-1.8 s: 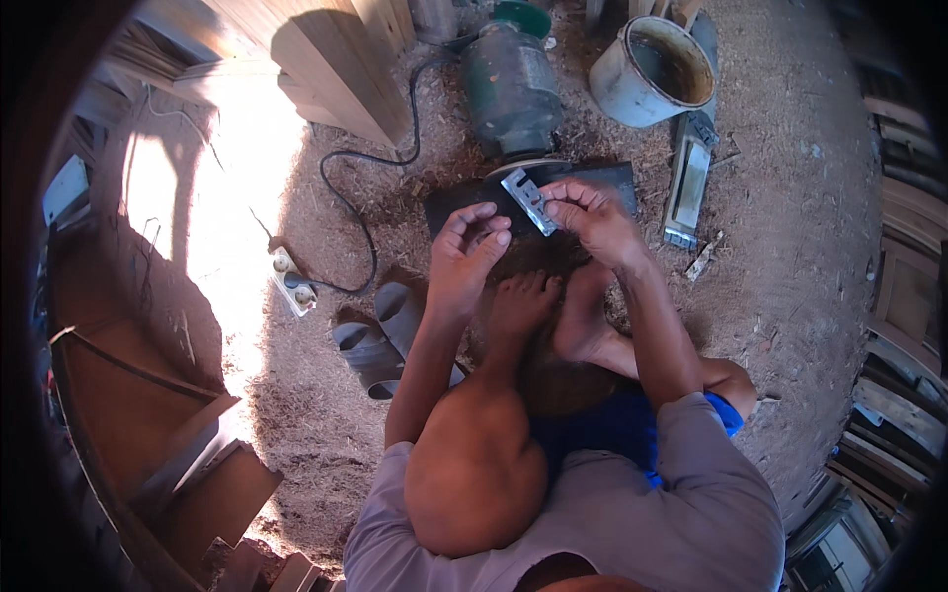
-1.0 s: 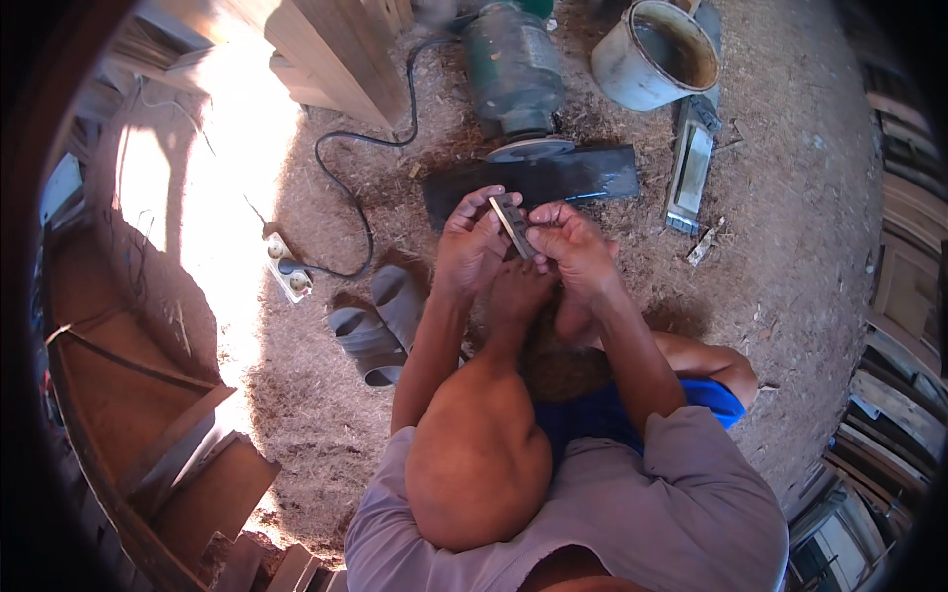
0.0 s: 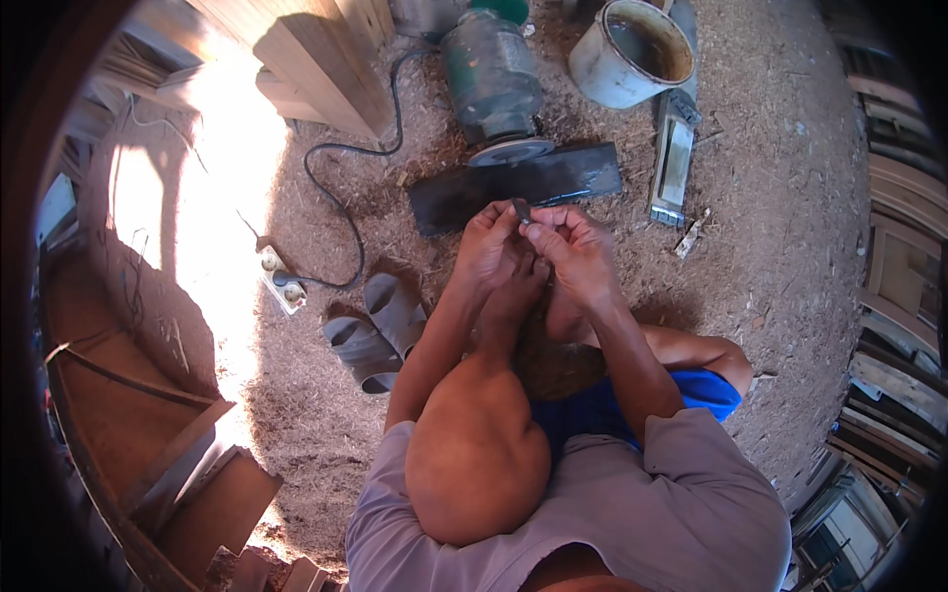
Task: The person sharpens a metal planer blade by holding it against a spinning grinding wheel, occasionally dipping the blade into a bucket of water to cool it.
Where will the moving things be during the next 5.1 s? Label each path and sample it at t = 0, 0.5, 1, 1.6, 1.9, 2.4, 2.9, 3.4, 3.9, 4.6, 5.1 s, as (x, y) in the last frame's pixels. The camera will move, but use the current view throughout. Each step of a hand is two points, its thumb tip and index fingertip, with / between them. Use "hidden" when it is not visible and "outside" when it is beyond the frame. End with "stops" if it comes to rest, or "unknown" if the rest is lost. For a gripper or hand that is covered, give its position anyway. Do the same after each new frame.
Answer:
metal planer blade: (521, 212) (519, 211) (520, 204) (506, 193) (495, 220) (501, 217) (504, 200) (500, 178) (494, 172) stops
left hand: (510, 208)/(518, 209) (509, 208)/(514, 208) (495, 207)/(494, 209) (484, 202)/(481, 198) (488, 208)/(490, 204) (492, 213)/(494, 208) (482, 206)/(479, 205) (479, 190)/(472, 189) (474, 181)/(469, 180) stops
right hand: (533, 228)/(533, 218) (533, 226)/(532, 217) (545, 209)/(540, 207) (528, 195)/(527, 191) (507, 238)/(508, 223) (509, 235)/(512, 222) (531, 202)/(531, 199) (520, 181)/(523, 180) (516, 174)/(517, 174) (515, 170)/(515, 172) (520, 167)/(517, 170)

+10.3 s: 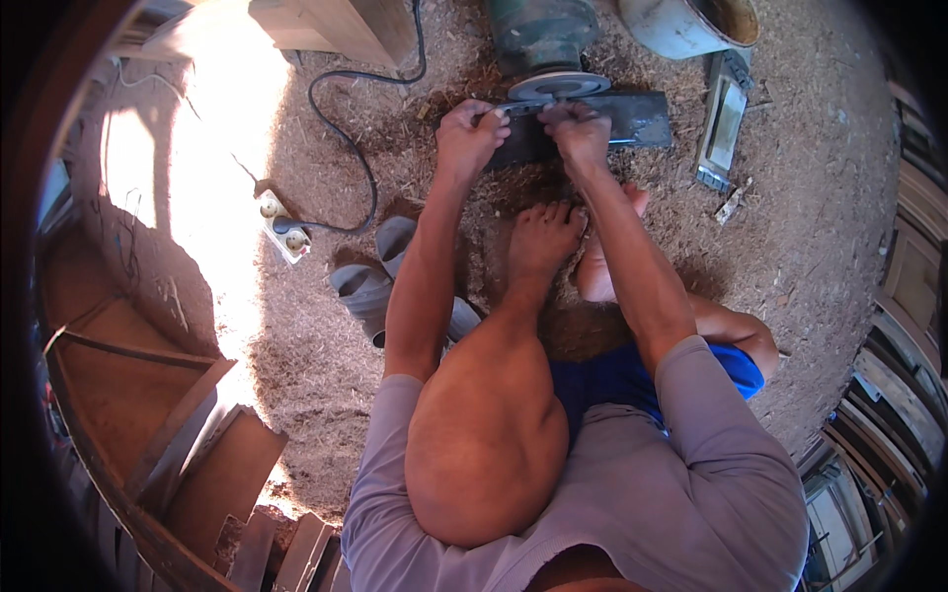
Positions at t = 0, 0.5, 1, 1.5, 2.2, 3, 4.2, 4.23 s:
metal planer blade: (526, 105) (513, 111) (560, 181) (628, 214) (634, 217) (624, 190) (530, 111) (530, 109)
left hand: (498, 110)/(498, 113) (487, 116)/(488, 119) (539, 155)/(541, 141) (620, 194)/(623, 190) (620, 197)/(621, 196) (590, 181)/(589, 180) (508, 117)/(505, 120) (507, 117)/(504, 119)
right hand: (548, 111)/(546, 114) (540, 116)/(539, 118) (585, 228)/(587, 210) (634, 264)/(637, 247) (647, 261)/(650, 249) (651, 213)/(649, 201) (556, 113)/(557, 115) (556, 113)/(556, 115)

